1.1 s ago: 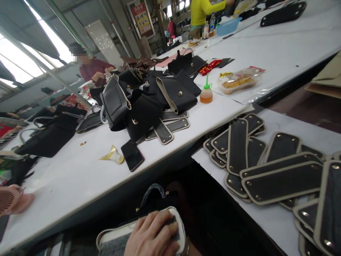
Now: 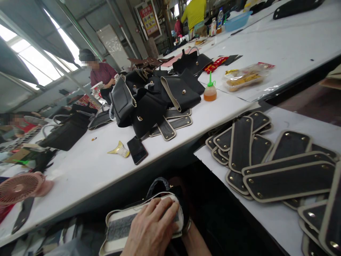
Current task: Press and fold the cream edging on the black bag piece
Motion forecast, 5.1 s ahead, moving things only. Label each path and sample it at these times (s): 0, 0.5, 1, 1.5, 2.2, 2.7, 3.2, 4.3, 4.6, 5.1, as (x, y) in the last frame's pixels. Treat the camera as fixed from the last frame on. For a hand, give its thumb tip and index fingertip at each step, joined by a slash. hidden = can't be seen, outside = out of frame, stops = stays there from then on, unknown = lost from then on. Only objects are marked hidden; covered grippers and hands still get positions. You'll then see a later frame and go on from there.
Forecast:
black handbag with cream-edged base: (140, 223) (137, 225) (138, 227) (136, 227) (137, 228) (136, 226) (134, 229) (132, 230) (135, 227) (137, 225)
left hand: (178, 221)/(181, 204) (173, 222)/(180, 205) (168, 226)/(179, 208) (172, 227)/(179, 210) (171, 230)/(175, 215) (168, 231)/(172, 216) (167, 231)/(170, 216) (166, 231)/(170, 217) (167, 229)/(172, 214) (169, 225)/(172, 212)

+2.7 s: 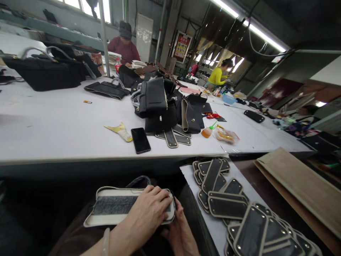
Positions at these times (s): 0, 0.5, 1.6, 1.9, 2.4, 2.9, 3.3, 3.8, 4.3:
left hand: (167, 213)/(173, 203) (167, 213)/(172, 202) (165, 214)/(171, 203) (165, 213)/(171, 202) (163, 211)/(167, 202) (165, 212)/(171, 201) (166, 212)/(171, 201) (164, 210)/(172, 203) (162, 207)/(174, 206)
right hand: (177, 206)/(169, 196) (167, 203)/(164, 195) (172, 195)/(174, 212) (175, 195)/(174, 205) (175, 197)/(171, 203) (172, 196)/(172, 200) (173, 191)/(172, 198) (171, 199)/(173, 215) (172, 204)/(179, 217)

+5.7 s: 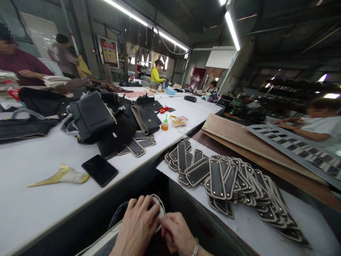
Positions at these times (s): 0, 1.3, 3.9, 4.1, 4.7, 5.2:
black handbag with cream-edged base: (119, 238) (122, 236) (136, 225) (124, 241) (131, 239) (118, 245)
left hand: (155, 215)/(160, 213) (149, 221)/(159, 212) unknown
right hand: (159, 215)/(163, 234) (159, 202)/(159, 210) (163, 218)/(159, 214) (164, 218)/(158, 215) (160, 209)/(159, 212) (158, 204)/(161, 214)

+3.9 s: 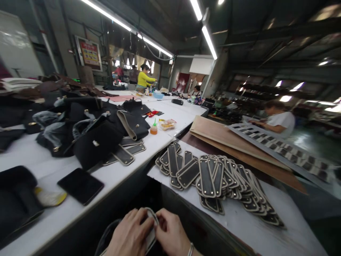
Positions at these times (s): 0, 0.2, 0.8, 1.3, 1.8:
black handbag with cream-edged base: (125, 245) outside outside outside outside
right hand: (155, 230)/(151, 226) (156, 230)/(150, 227) (151, 221)/(151, 224) (149, 215)/(153, 225) (151, 212)/(153, 225)

